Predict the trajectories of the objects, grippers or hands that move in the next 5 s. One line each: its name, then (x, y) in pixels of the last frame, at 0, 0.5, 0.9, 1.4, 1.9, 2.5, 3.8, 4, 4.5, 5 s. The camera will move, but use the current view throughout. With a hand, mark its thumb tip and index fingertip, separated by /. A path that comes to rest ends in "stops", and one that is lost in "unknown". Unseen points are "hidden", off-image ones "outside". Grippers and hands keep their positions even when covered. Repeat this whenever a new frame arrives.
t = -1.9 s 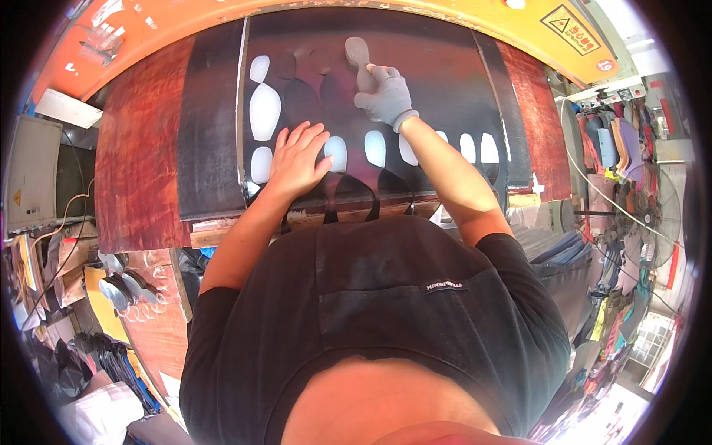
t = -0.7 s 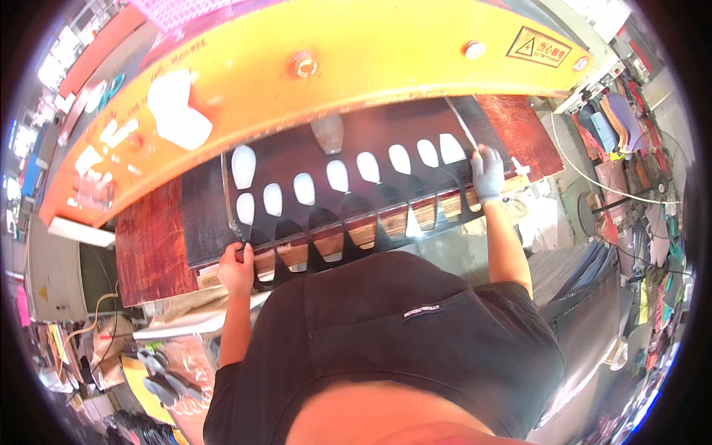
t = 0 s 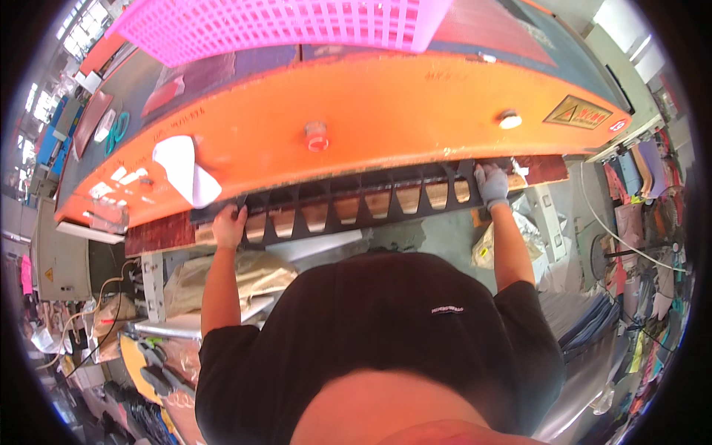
metal sole-shaped cutting die: (341, 100) (341, 100) (341, 100) (363, 201) (396, 211) (411, 208) (390, 179) stops
black layered sheet with sole cutouts: (358, 189) (359, 179) (372, 221) (390, 275) (390, 275) (390, 275) (400, 211) (389, 195) (383, 193) (379, 186)
large red wooden sliding cutting board: (350, 202) (355, 196) (366, 237) (379, 285) (379, 285) (379, 285) (395, 225) (383, 210) (377, 206) (379, 202)
left hand: (245, 208)/(237, 215) (247, 211)/(238, 219) (264, 282)/(255, 290) (277, 343)/(267, 334) (364, 330)/(362, 310) (365, 330)/(363, 308) (338, 244)/(331, 244) (329, 238)/(319, 241) (318, 221)/(310, 227) (319, 230)/(309, 236)
right hand: (476, 168)/(480, 173) (480, 168)/(484, 172) (502, 218)/(514, 209) (355, 261)/(365, 223) (391, 253)/(390, 231) (400, 263)/(411, 227) (535, 165)/(528, 164) (529, 108)/(523, 110) (493, 169)/(497, 174) (496, 184)/(501, 190)

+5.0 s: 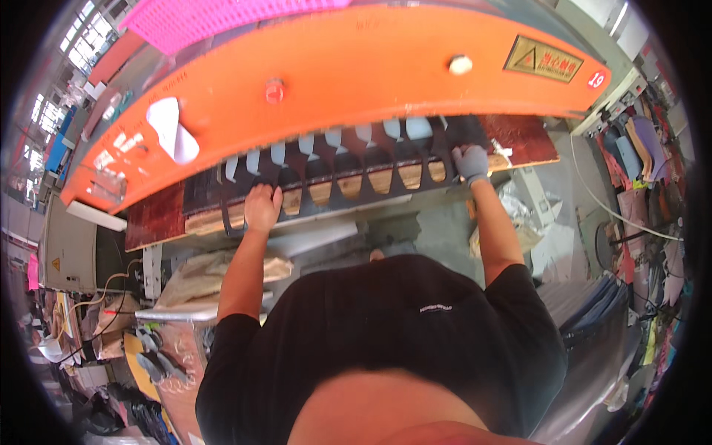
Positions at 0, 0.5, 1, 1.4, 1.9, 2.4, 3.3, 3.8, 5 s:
metal sole-shaped cutting die: (346, 145) (346, 145) (358, 188) (382, 197) (383, 195) (386, 193) hidden hidden (387, 203)
black layered sheet with sole cutouts: (336, 150) (340, 216) (340, 256) (340, 256) (340, 256) (341, 243) (334, 165) (333, 156) (341, 262)
large red wooden sliding cutting board: (338, 167) (342, 227) (342, 263) (342, 263) (342, 263) (342, 252) (337, 179) (338, 171) (345, 273)
left hand: (280, 190)/(271, 197) (293, 288)/(284, 294) (303, 340)/(293, 346) (302, 344)/(293, 351) (303, 341)/(293, 347) (300, 331)/(291, 337) (267, 189)/(259, 197) (265, 187)/(256, 195) (295, 357)/(287, 362)
right hand: (453, 148)/(460, 155) (442, 193)/(452, 178) (348, 206)/(347, 191) (369, 225)/(378, 202) (369, 218)/(378, 196) (473, 242)/(481, 233) (446, 138)/(447, 138) (442, 149)/(448, 154) (382, 225)/(382, 202)

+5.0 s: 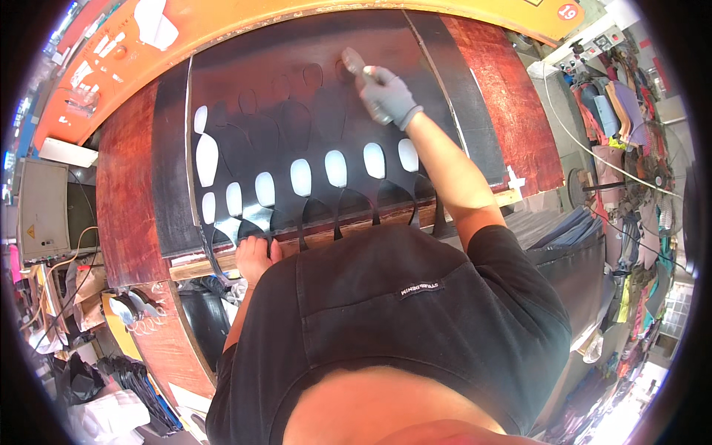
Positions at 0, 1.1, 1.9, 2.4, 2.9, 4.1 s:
metal sole-shaped cutting die: (366, 85) (373, 49) (373, 49) (373, 49) (373, 49) (417, 35)
black layered sheet with sole cutouts: (320, 133) (320, 88) (321, 47) (308, 47) (302, 66) (312, 141)
large red wooden sliding cutting board: (325, 145) (326, 102) (326, 56) (315, 58) (309, 81) (330, 151)
left hand: (275, 243)/(266, 249) (259, 183)/(250, 191) (233, 80)/(226, 86) (230, 77)/(220, 87) (241, 123)/(230, 134) (257, 250)/(249, 256)
right hand: (361, 93)/(361, 75) (462, 115)/(464, 116) (416, 29)/(419, 36) (407, 45)/(412, 51) (432, 83)/(435, 88) (415, 53)/(411, 26)

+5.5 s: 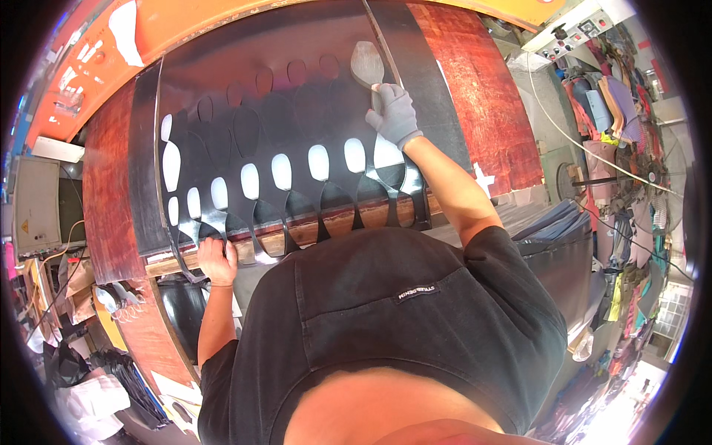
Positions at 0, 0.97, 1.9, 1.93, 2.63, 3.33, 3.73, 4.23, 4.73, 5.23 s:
metal sole-shaped cutting die: (374, 80) (376, 75) (376, 75) (376, 75) (376, 75) (376, 75) (376, 75) (416, 197) (474, 237) (456, 312)
black layered sheet with sole cutouts: (283, 133) (284, 135) (278, 122) (280, 121) (283, 151) (283, 181) (303, 256) (309, 302) stops
large red wooden sliding cutting board: (300, 142) (304, 146) (298, 135) (297, 134) (296, 164) (299, 183) (316, 240) (304, 289) stops
left hand: (229, 242)/(223, 247) (226, 244)/(220, 250) (226, 219)/(219, 228) (226, 217)/(219, 227) (226, 211)/(220, 217) (233, 253)/(227, 262) (261, 319)/(256, 324) (323, 435)/(328, 437) outside outside
right hand: (369, 113)/(376, 88) (435, 157)/(440, 149) (451, 131)/(446, 127) (451, 119)/(445, 114) (423, 158)/(429, 158) (432, 205)/(437, 207) (431, 268)/(446, 255) (407, 269)/(422, 253) (464, 267)/(471, 253) (434, 303)/(450, 295)

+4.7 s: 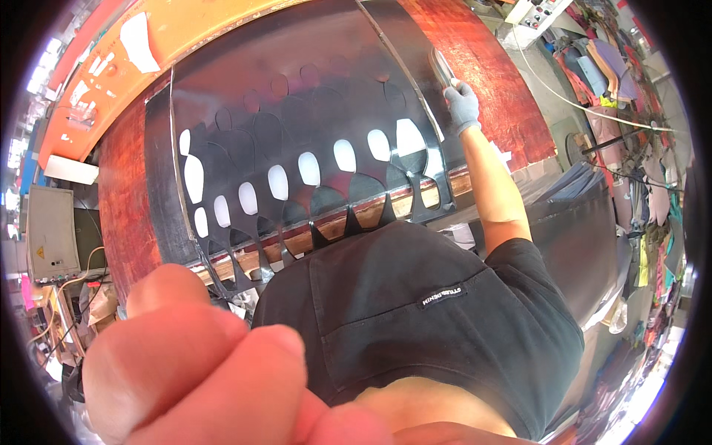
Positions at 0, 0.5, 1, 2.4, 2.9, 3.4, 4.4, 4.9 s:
metal sole-shaped cutting die: (445, 76) (447, 93) stops
stack of black cut soles: (215, 161) (215, 161) (215, 161) (207, 160) (201, 132) hidden hidden hidden
stack of black cut soles: (236, 147) (236, 147) (236, 147) (236, 147) (236, 147) (234, 122) (237, 83) hidden
stack of black cut soles: (265, 131) (265, 131) (265, 131) (265, 131) (265, 131) (265, 131) (265, 131) (229, 113)
left hand: (389, 395)/(452, 389) outside/(301, 438) outside (197, 166)/(210, 166) (196, 167)/(206, 165) (226, 159)/(220, 160) (231, 155)/(237, 157) (250, 132)/(255, 139)
right hand: (444, 90)/(447, 84) (427, 124)/(438, 106) (411, 145)/(419, 124) (220, 189)/(202, 169) (220, 155)/(220, 140) (240, 134)/(235, 126) (247, 62)/(260, 72) (274, 143)/(268, 133)

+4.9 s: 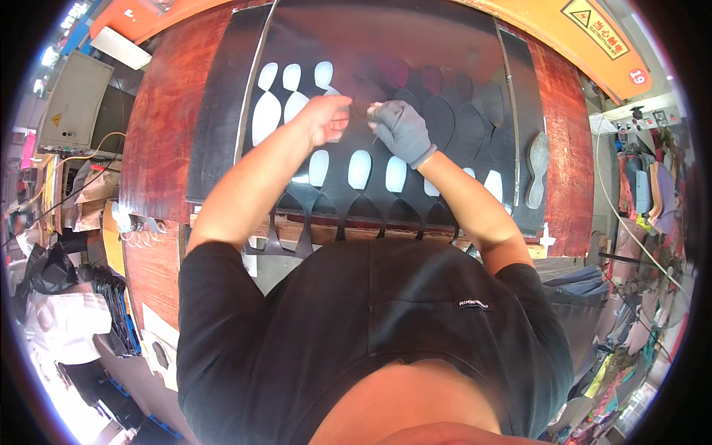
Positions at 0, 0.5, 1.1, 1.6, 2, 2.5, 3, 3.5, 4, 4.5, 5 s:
stack of black cut soles: (400, 95) (400, 95) (403, 97) (406, 101) (432, 55) (430, 46) hidden hidden hidden hidden hidden
stack of black cut soles: (437, 111) (437, 111) (437, 111) (437, 111) (437, 111) (437, 111) (437, 111) (444, 107) (440, 110) (524, 51) hidden
left hand: (351, 99)/(350, 105) (351, 94)/(363, 105) (385, 109)/(378, 105) (392, 95)/(400, 104) (384, 101)/(381, 94) (392, 129)/(392, 104) (392, 130)/(393, 105) (421, 105)/(410, 108) (428, 106)/(432, 113) (417, 119)/(418, 114) (449, 123)/(445, 123)
right hand: (372, 125)/(372, 112) (368, 126)/(374, 101) (409, 128)/(407, 109) (401, 138)/(415, 103) (446, 55)/(453, 54) (447, 36)/(451, 35) (530, 14)/(536, 12) (443, 140)/(451, 119) (432, 146)/(453, 115) (539, 49)/(536, 52) (471, 150)/(480, 130)

